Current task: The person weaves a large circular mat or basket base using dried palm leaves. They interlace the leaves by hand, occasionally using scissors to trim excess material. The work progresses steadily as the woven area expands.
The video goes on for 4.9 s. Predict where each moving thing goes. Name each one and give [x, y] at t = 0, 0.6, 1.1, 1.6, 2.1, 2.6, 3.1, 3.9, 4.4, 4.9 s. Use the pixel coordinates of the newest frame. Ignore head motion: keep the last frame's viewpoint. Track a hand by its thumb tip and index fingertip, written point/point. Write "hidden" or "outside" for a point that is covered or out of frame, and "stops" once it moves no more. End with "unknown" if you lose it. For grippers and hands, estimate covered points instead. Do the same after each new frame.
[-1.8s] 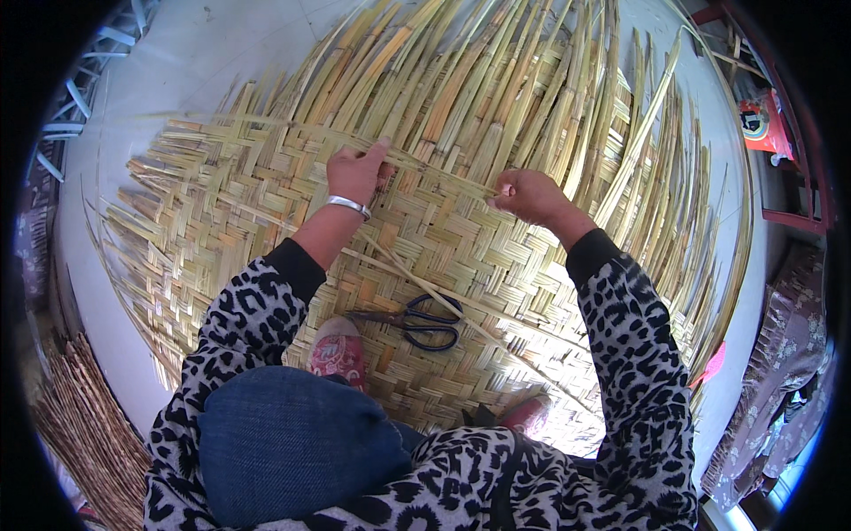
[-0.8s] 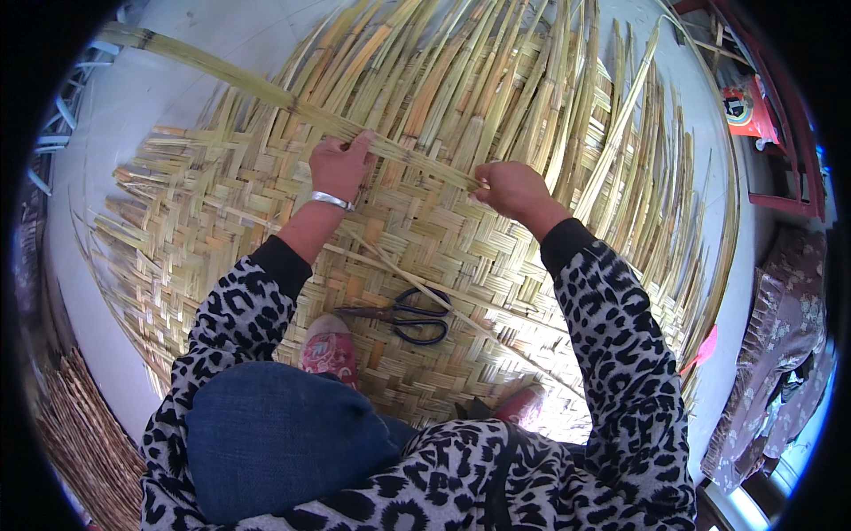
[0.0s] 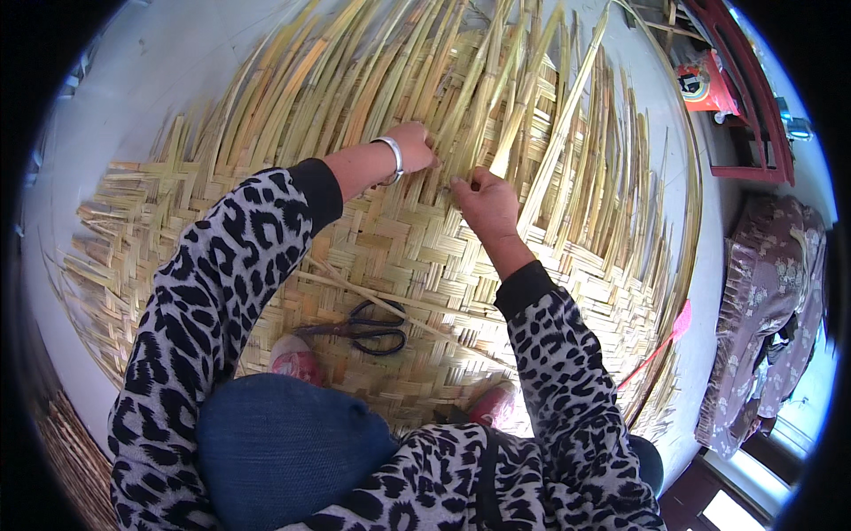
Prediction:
long flat palm leaf strip: [481, 86] [471, 60] [409, 50] [295, 134] [254, 165] [267, 144] [308, 141] [311, 143] [301, 150] [272, 157]
left hand: [436, 162]/[423, 150] [436, 111]/[444, 143] [431, 125]/[423, 121] [363, 151]/[358, 148] [349, 169]/[351, 173] [348, 159]/[348, 170] [384, 178]/[377, 161] [395, 188]/[381, 177] [401, 174]/[386, 168] [404, 180]/[389, 169]
right hand: [453, 181]/[469, 191] [447, 177]/[459, 181] [441, 191]/[438, 185] [440, 196]/[434, 190] [443, 206]/[441, 185] [449, 204]/[449, 196] [466, 168]/[490, 161] [492, 165]/[485, 184] [478, 168]/[491, 164] [419, 132]/[421, 141]

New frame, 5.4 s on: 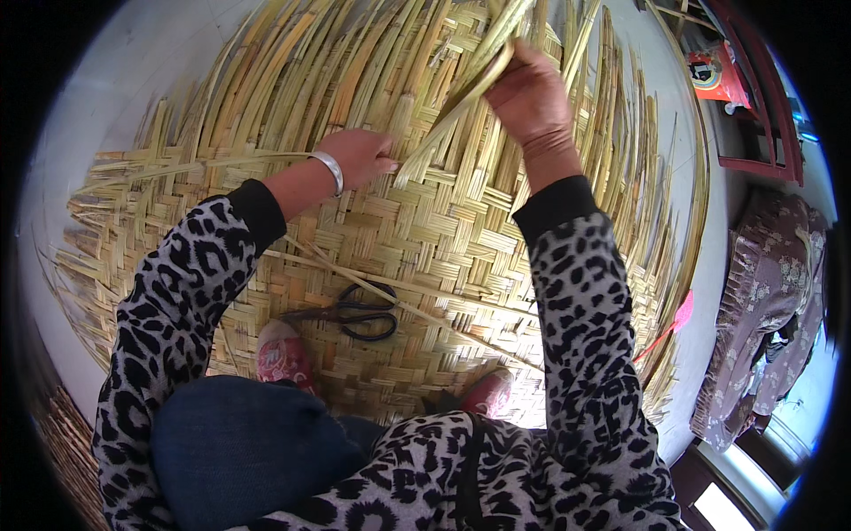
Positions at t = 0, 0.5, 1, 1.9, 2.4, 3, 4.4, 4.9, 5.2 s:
long flat palm leaf strip: [253, 158] [240, 157] [264, 146] [238, 152] [267, 146] [397, 35] [408, 30] [337, 7] [336, 5]
left hand: [393, 165]/[378, 155] [393, 164]/[375, 153] [393, 161]/[373, 153] [335, 158]/[312, 155] [299, 108]/[287, 115] [358, 106]/[328, 111] [386, 97]/[380, 102] [348, 51]/[362, 60] [337, 47]/[345, 51]
right hand: [524, 45]/[504, 44] [549, 83]/[540, 78] [464, 193]/[453, 182] [388, 175]/[391, 159] [365, 164]/[378, 159] [380, 144]/[399, 153] [380, 148]/[394, 135] [379, 166]/[386, 137] [382, 166]/[383, 139]

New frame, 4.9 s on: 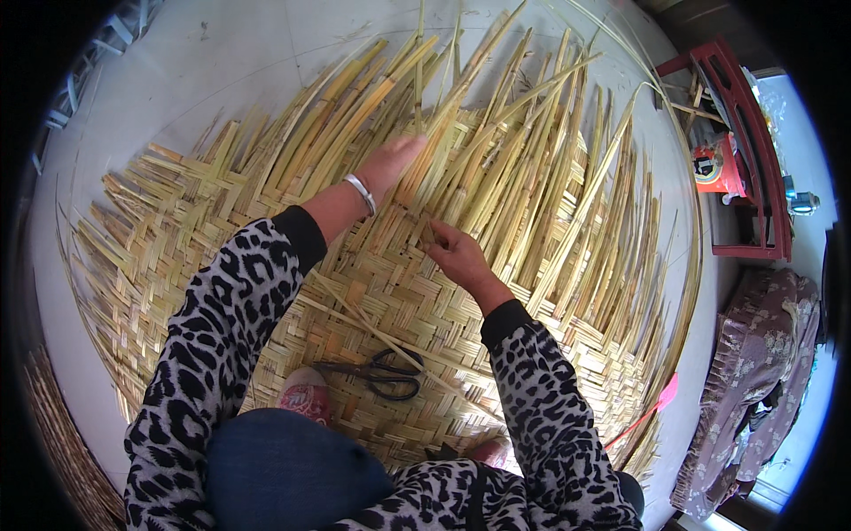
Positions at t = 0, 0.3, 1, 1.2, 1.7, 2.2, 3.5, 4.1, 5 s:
long flat palm leaf strip: [419, 93] [416, 88] [416, 86] [433, 90] [330, 119] [249, 160] [360, 111] [360, 115] [380, 119]
left hand: [423, 140]/[429, 148] [410, 130]/[413, 134] [422, 145]/[421, 139] [428, 150]/[425, 142] [367, 161]/[371, 159] [336, 198]/[326, 210] [332, 166]/[316, 160] [326, 168]/[316, 160] [356, 186]/[342, 178]
right hand: [426, 248]/[433, 222] [429, 249]/[431, 223] [426, 250]/[431, 225] [427, 250]/[431, 227] [427, 245]/[424, 231] [428, 255]/[425, 240] [352, 195]/[364, 202] [351, 199]/[361, 205] [355, 200]/[361, 213]

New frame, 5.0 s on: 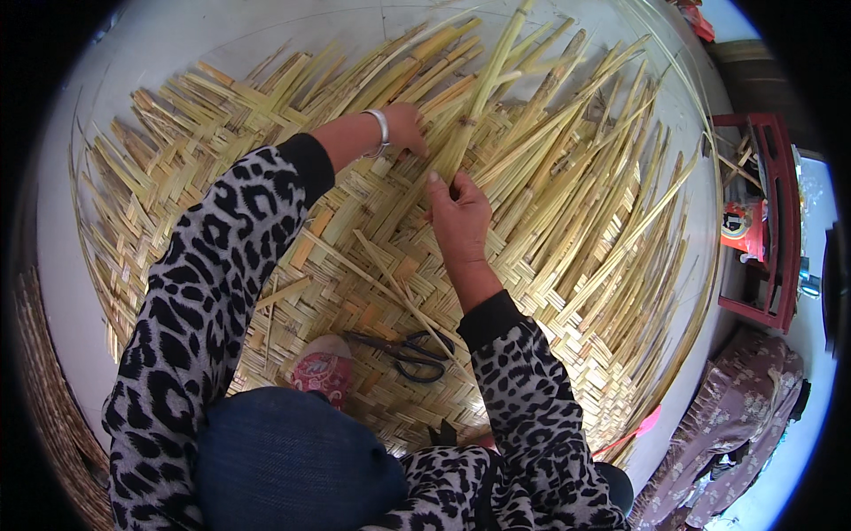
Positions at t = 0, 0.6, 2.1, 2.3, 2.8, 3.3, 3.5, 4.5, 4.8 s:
long flat palm leaf strip: [479, 100] [501, 113] [303, 107] [295, 105] [393, 60] [419, 51] [410, 48] [362, 40] [324, 66]
left hand: [426, 158]/[410, 144] [437, 138]/[422, 133] [295, 100]/[301, 93] [289, 99]/[295, 94] [382, 93]/[369, 77] [385, 101]/[386, 96] [383, 97]/[393, 92] [382, 104]/[386, 86] [346, 73]/[349, 62]
right hand: [431, 174]/[433, 188] [437, 170]/[434, 184] [374, 155]/[381, 138] [358, 145]/[368, 140] [375, 130]/[384, 138] [374, 135]/[385, 126] [369, 140]/[381, 130] stops

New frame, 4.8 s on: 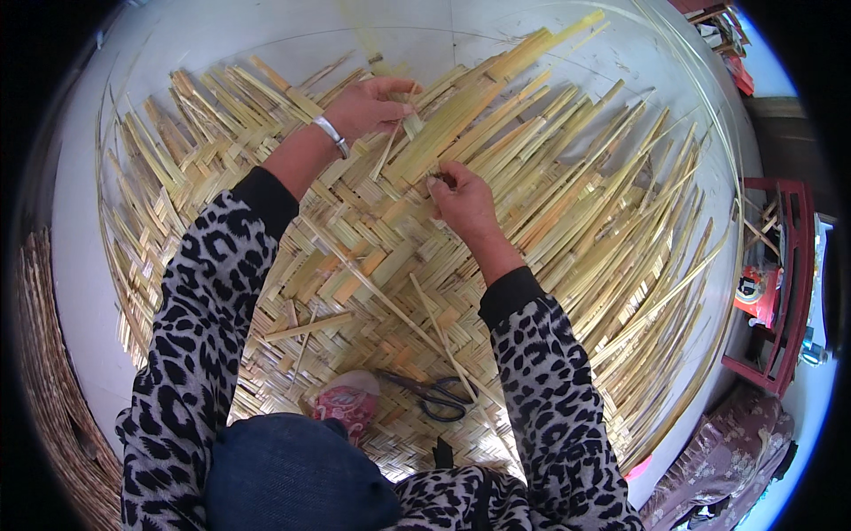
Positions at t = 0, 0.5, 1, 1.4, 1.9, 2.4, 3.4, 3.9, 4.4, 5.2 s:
long flat palm leaf strip: [392, 93] [328, 109] [324, 89] [395, 68] [418, 69] [358, 68] [300, 91] hidden hidden hidden
narrow tapered palm leaf strip: [444, 342] [444, 342] [444, 342] [444, 342] [444, 342] [444, 342] [458, 358] [465, 366] [521, 391] [513, 341]
left hand: [416, 106]/[418, 92] [364, 131]/[368, 124] [329, 96]/[337, 92] [384, 97]/[384, 87] [397, 122]/[379, 115] [384, 104]/[383, 101] [341, 125]/[335, 100] [363, 194]/[372, 166] [381, 304]/[388, 298] [427, 251]/[428, 253]
right hand: [430, 179]/[435, 171] [426, 192]/[435, 179] [366, 142]/[375, 136] [380, 127]/[386, 136] [389, 127]/[391, 138] [383, 140]/[385, 138] [356, 236]/[349, 204] [470, 376]/[475, 360] [497, 378]/[499, 367] [519, 355]/[520, 353]

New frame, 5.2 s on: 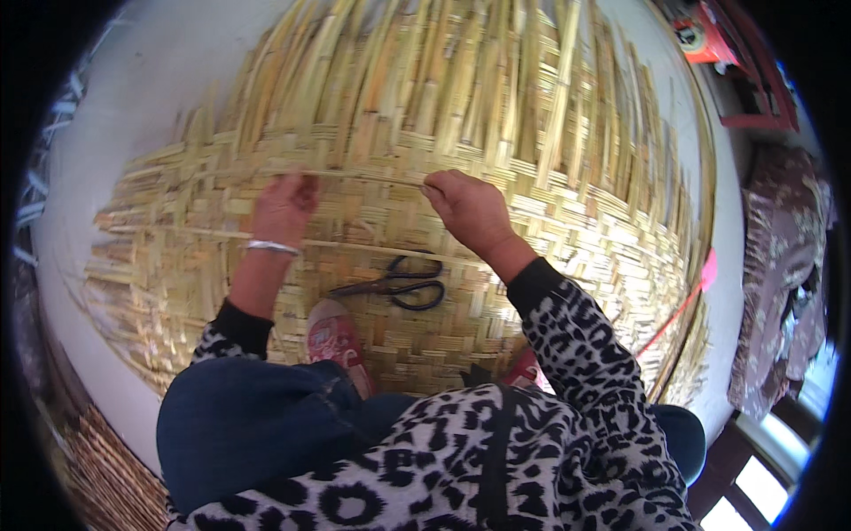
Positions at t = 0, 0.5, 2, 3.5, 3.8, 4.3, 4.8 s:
narrow tapered palm leaf strip: [419, 185] [372, 206] [372, 206] [361, 156] [361, 140] [384, 119] [388, 129]
left hand: [292, 171]/[298, 172] [336, 183]/[338, 186] [352, 196]/[355, 190] [369, 175]/[379, 179] [379, 178]/[383, 189] [396, 199]/[399, 212] [394, 205]/[389, 214]
right hand: [427, 190]/[432, 190] [385, 212]/[384, 227] [398, 217]/[394, 228] [344, 137]/[351, 137] [351, 133]/[360, 128] [375, 72]/[375, 73] [378, 144]/[388, 143]

